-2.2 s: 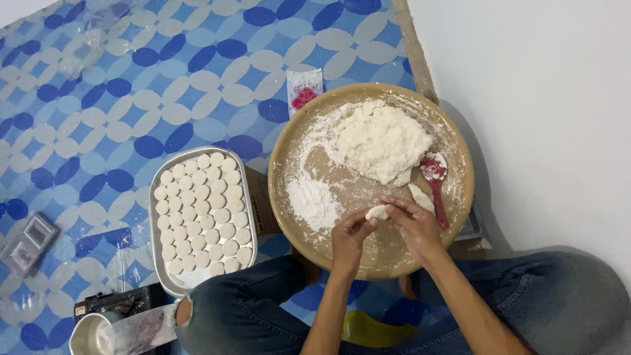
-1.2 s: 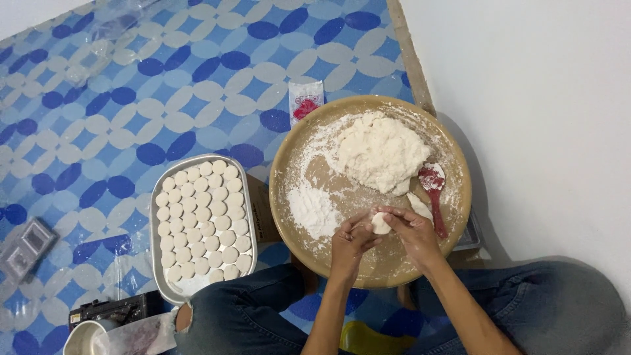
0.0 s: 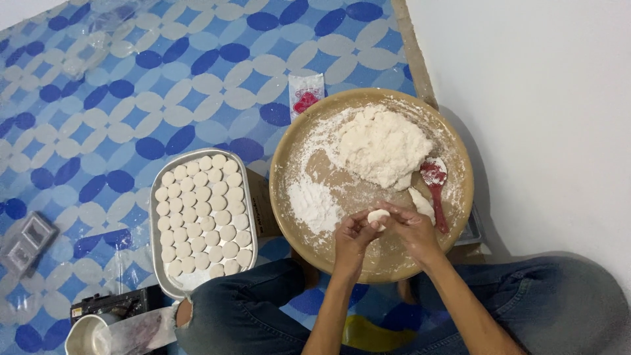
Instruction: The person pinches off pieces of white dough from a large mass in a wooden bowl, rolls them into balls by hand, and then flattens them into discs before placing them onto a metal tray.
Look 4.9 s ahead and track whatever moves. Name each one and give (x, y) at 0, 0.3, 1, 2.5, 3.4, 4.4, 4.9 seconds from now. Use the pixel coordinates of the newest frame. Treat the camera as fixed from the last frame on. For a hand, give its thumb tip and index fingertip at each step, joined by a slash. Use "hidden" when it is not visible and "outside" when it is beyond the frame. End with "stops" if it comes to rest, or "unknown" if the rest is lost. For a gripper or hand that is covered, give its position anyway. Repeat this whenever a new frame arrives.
small white dough disc: (379, 218) (373, 213) (377, 216) (374, 217) (371, 226) (374, 225) (345, 218)
left hand: (377, 221)/(369, 209) (369, 217)/(364, 212) (374, 223)/(368, 212) (372, 223)/(367, 214) (373, 228)/(364, 210) (358, 215)/(370, 210) (346, 216)/(349, 211)
right hand: (381, 217)/(382, 202) (377, 223)/(378, 203) (381, 218)/(383, 201) (380, 217)/(379, 205) (364, 247)/(366, 212) (373, 227)/(376, 205) (375, 223)/(369, 201)

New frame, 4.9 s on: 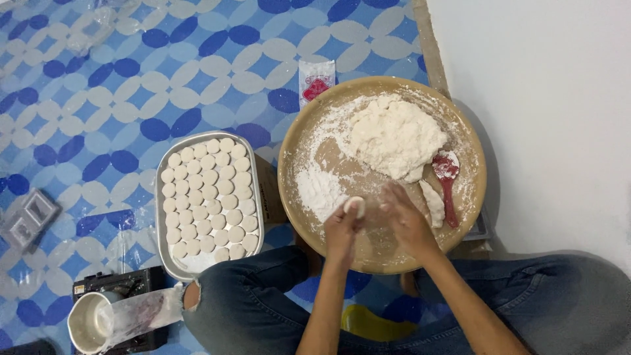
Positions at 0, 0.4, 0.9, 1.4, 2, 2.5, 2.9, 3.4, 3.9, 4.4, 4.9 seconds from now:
small white dough disc: (354, 207) (322, 201) (315, 216) (318, 211) (327, 213) (339, 218) (341, 219) (335, 217) (347, 223) (345, 221) (361, 211)
left hand: (355, 205)/(358, 200) (312, 193)/(323, 188) (296, 207)/(313, 184) (299, 199)/(308, 180) (290, 205)/(325, 179) (296, 204)/(341, 179) (295, 206)/(341, 179) (293, 208)/(333, 180) (297, 208)/(350, 183) (298, 205)/(345, 181) (364, 210)/(360, 200)
right hand: (384, 213)/(379, 191) (354, 220)/(352, 194) (340, 211)/(346, 189) (333, 223)/(342, 205) (334, 247)/(328, 218) (338, 239)/(334, 206) (342, 243)/(338, 208) (340, 256)/(337, 223) (344, 252)/(337, 216) (345, 240)/(338, 215) (369, 205)/(368, 209)

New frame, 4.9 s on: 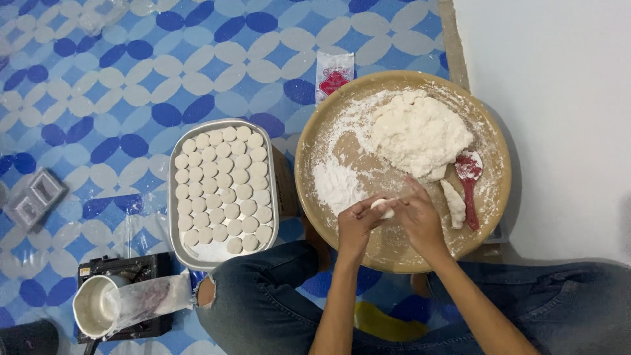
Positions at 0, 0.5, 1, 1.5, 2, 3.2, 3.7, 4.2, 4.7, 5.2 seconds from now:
small white dough disc: (383, 208) (390, 206) (394, 210) (384, 216) (337, 204) (360, 205) (363, 206) (380, 201) (379, 202) (400, 220)
left hand: (386, 207)/(381, 196) (396, 218)/(389, 207) (387, 209)/(382, 201) (371, 202)/(380, 197) (318, 194)/(326, 187) (333, 193)/(353, 185) (332, 189)/(359, 183) (373, 202)/(380, 197) (355, 195)/(378, 196) (401, 211)/(400, 211)
right hand: (391, 202)/(390, 206) (396, 205)/(390, 195) (393, 210)/(389, 198) (384, 222)/(384, 199) (377, 207)/(379, 208) (359, 224)/(352, 199) (369, 221)/(365, 195) (383, 215)/(381, 190) (368, 233)/(367, 202) (407, 212)/(402, 202)

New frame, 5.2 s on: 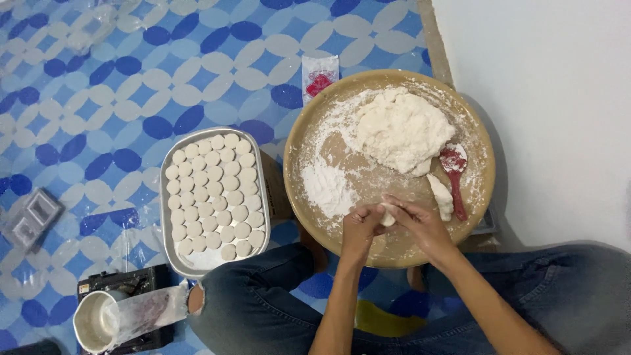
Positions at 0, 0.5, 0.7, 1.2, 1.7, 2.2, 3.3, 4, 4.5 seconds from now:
small white dough disc: (387, 216) (399, 218) (394, 208) (390, 206) (391, 207) (389, 204) (391, 206) (397, 207) (397, 209)
left hand: (388, 207)/(388, 207) (409, 225)/(390, 195) (397, 216)/(379, 192) (393, 213)/(378, 198) (398, 217)/(379, 194) (392, 212)/(376, 196) (401, 217)/(385, 200) (397, 214)/(386, 196) (401, 221)/(383, 195)
right hand: (392, 207)/(388, 198) (394, 219)/(400, 209) (403, 213)/(400, 202) (394, 216)/(394, 193) (400, 209)/(397, 193) (399, 207)/(400, 194) (397, 204)/(397, 193) (400, 204)/(401, 195) (396, 209)/(394, 196)

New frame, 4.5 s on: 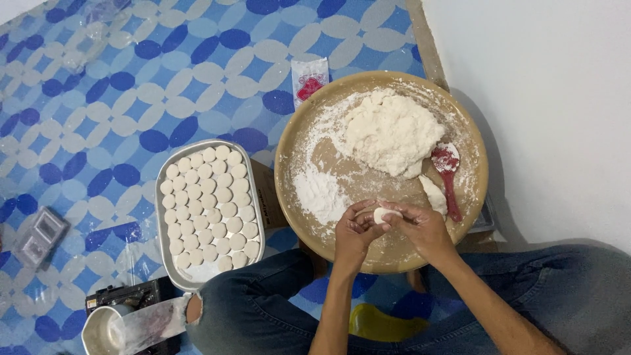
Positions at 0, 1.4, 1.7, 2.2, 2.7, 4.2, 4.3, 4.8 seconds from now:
small white dough disc: (386, 216) (373, 218) (368, 219) (376, 222) (372, 214) (390, 210) (395, 208) (379, 202)
left hand: (391, 228)/(373, 202) (376, 219)/(371, 203) (367, 212)/(368, 205) (395, 230)/(385, 209) (372, 215)/(357, 197) (397, 218)/(378, 195) (394, 210)/(378, 193) (382, 200)/(368, 191)
right hand: (385, 217)/(383, 204) (382, 225)/(379, 207) (379, 226)/(377, 208) (382, 221)/(374, 207) (381, 227)/(379, 209) (391, 209)/(394, 202) (395, 201)/(397, 194) (389, 209)/(391, 190)

